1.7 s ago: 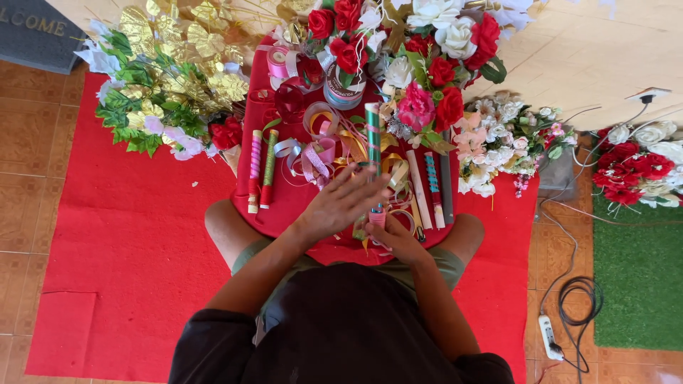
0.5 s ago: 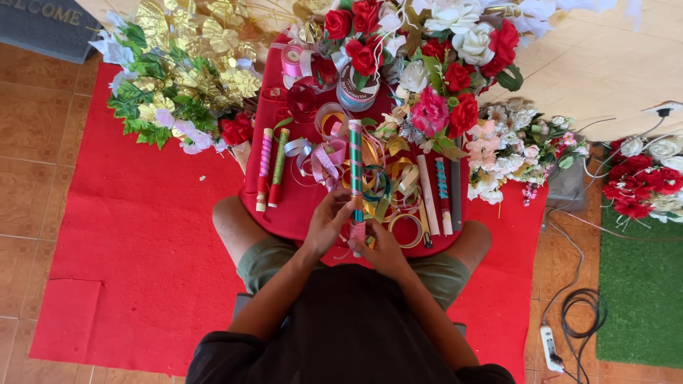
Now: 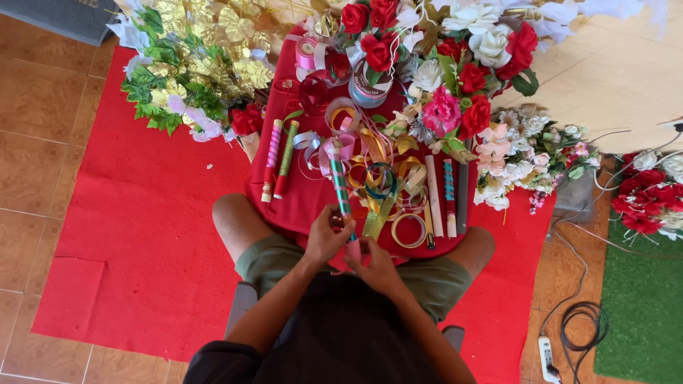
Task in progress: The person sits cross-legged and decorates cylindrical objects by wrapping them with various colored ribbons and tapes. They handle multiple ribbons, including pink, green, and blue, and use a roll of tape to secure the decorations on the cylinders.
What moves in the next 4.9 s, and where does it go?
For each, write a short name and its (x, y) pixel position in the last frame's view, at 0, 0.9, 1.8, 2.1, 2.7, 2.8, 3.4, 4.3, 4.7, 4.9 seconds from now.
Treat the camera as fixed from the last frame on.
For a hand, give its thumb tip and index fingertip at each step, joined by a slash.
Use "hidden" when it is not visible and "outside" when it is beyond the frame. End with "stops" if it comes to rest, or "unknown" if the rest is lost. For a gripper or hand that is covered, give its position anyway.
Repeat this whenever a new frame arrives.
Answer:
green striped tube with pink end: (343, 201) (366, 217) (395, 196) (333, 198) (284, 180) (286, 178) (290, 170) (299, 167) stops
left hand: (354, 226)/(344, 211) (360, 229)/(362, 224) (328, 220)/(336, 212) (328, 235)/(334, 220) (289, 204)/(284, 198) (290, 204)/(283, 197) (293, 192)/(284, 187) (276, 191)/(272, 185) (295, 206)/(286, 201) (289, 204)/(280, 199)
right hand: (343, 261)/(352, 243) (359, 268)/(357, 262) (365, 240)/(361, 240) (312, 248)/(313, 245) (411, 213)/(410, 203) (453, 210)/(458, 203) (465, 214)/(468, 209) (459, 213)/(459, 214) (456, 217)/(458, 217) (458, 220)/(461, 221)

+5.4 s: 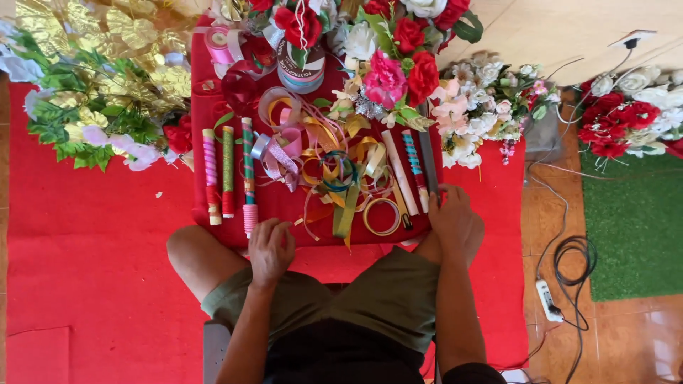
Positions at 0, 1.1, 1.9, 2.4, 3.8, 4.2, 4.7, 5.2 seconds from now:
gray plastic pipe: (429, 165) (448, 208) (289, 239) (261, 258) (257, 265) (296, 254) (314, 250) (311, 252)
shiny teal ribbon: (337, 171) (337, 171) (337, 171) (337, 171) (370, 158) (353, 192) (345, 207) (342, 207)
left hand: (283, 229)/(289, 225) (259, 231)/(271, 216) (210, 238)/(262, 190) (205, 255)/(258, 214) (257, 240)/(282, 229) (322, 247)/(316, 225) (342, 244)/(338, 238) (339, 245)/(336, 241)
right hand: (431, 197)/(439, 190) (482, 254)/(476, 234) (329, 262)/(318, 251) (307, 277)/(296, 275) (373, 183)/(378, 174) (363, 203)/(372, 180) (356, 218)/(365, 195) (353, 215)/(364, 193)

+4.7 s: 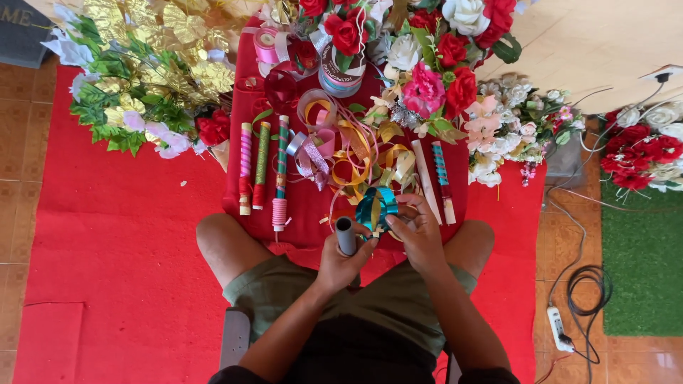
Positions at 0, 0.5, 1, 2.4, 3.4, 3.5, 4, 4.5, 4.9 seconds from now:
gray plastic pipe: (347, 245) (343, 247) (342, 248) (310, 252) (339, 275) (339, 269) (344, 249) (340, 252) (342, 258)
shiny teal ribbon: (376, 208) (374, 207) (372, 208) (362, 225) (360, 240) (354, 236) (361, 218) (356, 225) (355, 221)
left hand: (374, 242)/(370, 236) (371, 243)/(368, 238) (369, 246)/(365, 241) (342, 244)/(337, 216) (356, 279)/(335, 252) (357, 275)/(333, 246) (355, 250)/(349, 222) stops
right hand: (389, 219)/(399, 198) (387, 216)/(399, 196) (385, 212)/(397, 192) (372, 247)/(373, 248) (370, 250)/(371, 251) (362, 241)/(365, 245) (359, 227)/(356, 226) (356, 229)/(353, 209) (354, 229)/(351, 213)

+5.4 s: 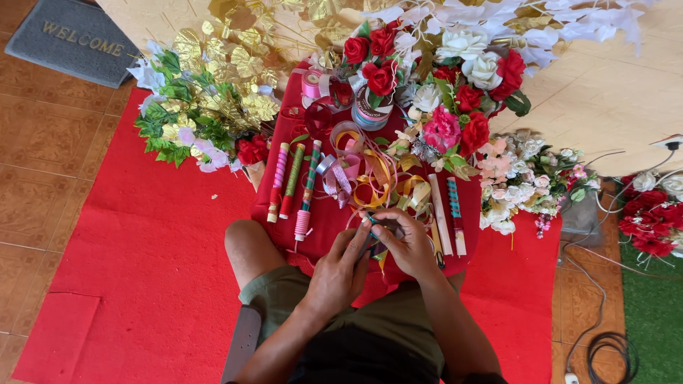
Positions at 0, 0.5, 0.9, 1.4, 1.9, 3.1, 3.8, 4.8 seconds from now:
gray plastic pipe: (359, 254) (353, 261) (346, 274) (348, 276) (341, 276) (348, 270) (347, 267) (336, 268)
shiny teal ribbon: (372, 222) (370, 228) (368, 224) (367, 227) (368, 231) (373, 228) (370, 232) (361, 242)
left hand: (368, 254)/(367, 221) (366, 253)/(362, 214) (372, 252)/(362, 206) (371, 256)/(361, 213) (362, 258)/(350, 212) (358, 246)/(363, 229) (357, 247)/(363, 234) (345, 247)/(354, 241)
right hand: (377, 229)/(373, 218) (373, 229)/(372, 218) (373, 230)/(372, 215) (373, 236)/(377, 209) (383, 239)/(382, 244) (386, 237)/(384, 242) (382, 240)/(382, 246) (380, 246)/(383, 252)

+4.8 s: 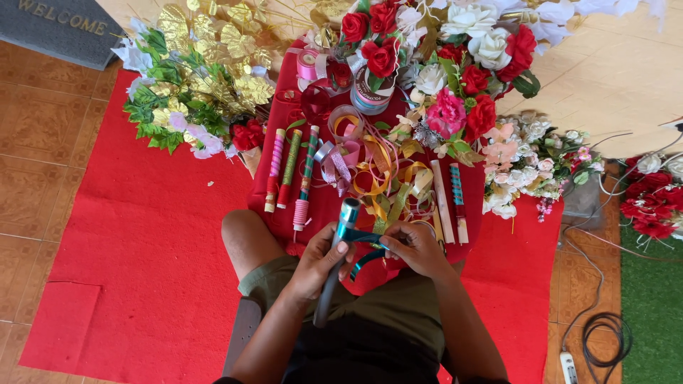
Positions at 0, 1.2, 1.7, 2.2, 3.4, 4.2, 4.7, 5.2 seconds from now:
gray plastic pipe: (335, 263) (319, 256) (318, 258) (339, 267) (337, 250) (333, 244) (311, 237) (289, 240)
shiny teal ribbon: (361, 236) (339, 209) (330, 213) (340, 217) (369, 224) (416, 205) (446, 192) (540, 183)
left hand: (345, 243)/(354, 235) (324, 229)/(334, 234) (323, 230)/(330, 237) (349, 242)/(357, 246) (350, 255)/(346, 226) (354, 244)/(362, 230) (330, 234)/(331, 214) (283, 223)/(292, 219)
right hand: (381, 239)/(384, 245) (411, 236)/(410, 217) (388, 238)/(386, 214) (354, 249)/(351, 227) (375, 268)/(372, 256) (387, 244)/(384, 253) (430, 237)/(429, 238) (674, 211)/(649, 190)

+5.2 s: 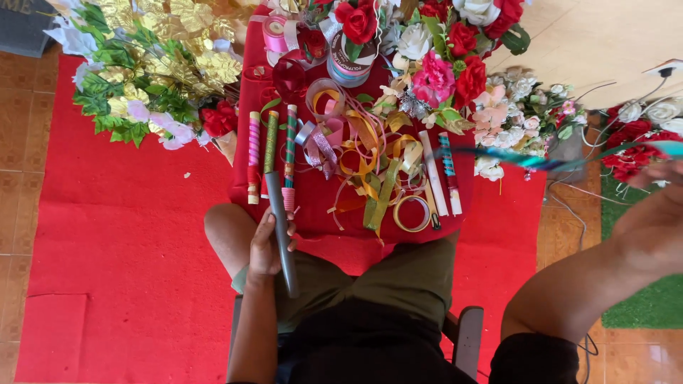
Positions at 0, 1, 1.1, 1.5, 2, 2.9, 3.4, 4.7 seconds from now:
gray plastic pipe: (282, 234) (284, 230) (286, 230) (286, 231) (287, 232) (292, 228) (335, 224) (323, 233)
shiny teal ribbon: (560, 162) (444, 173) (449, 167) (456, 162) stops
cream satin ribbon: (411, 155) (411, 155) (411, 155) (411, 155) (416, 155) (423, 157) (386, 219) (378, 215)
left hand: (273, 216)/(282, 211) (275, 213)/(282, 197) (275, 213)/(282, 197) (277, 214)/(283, 199) (278, 216)/(284, 200) (307, 223)/(303, 209) (364, 232)/(350, 212) (351, 223)/(333, 225)
right hand: outside/(661, 153) (437, 201)/(432, 190) (438, 191)/(433, 186) (418, 174)/(408, 155) (408, 186)/(398, 165) (452, 166)/(451, 149) (418, 221)/(409, 215) (407, 225)/(407, 216)

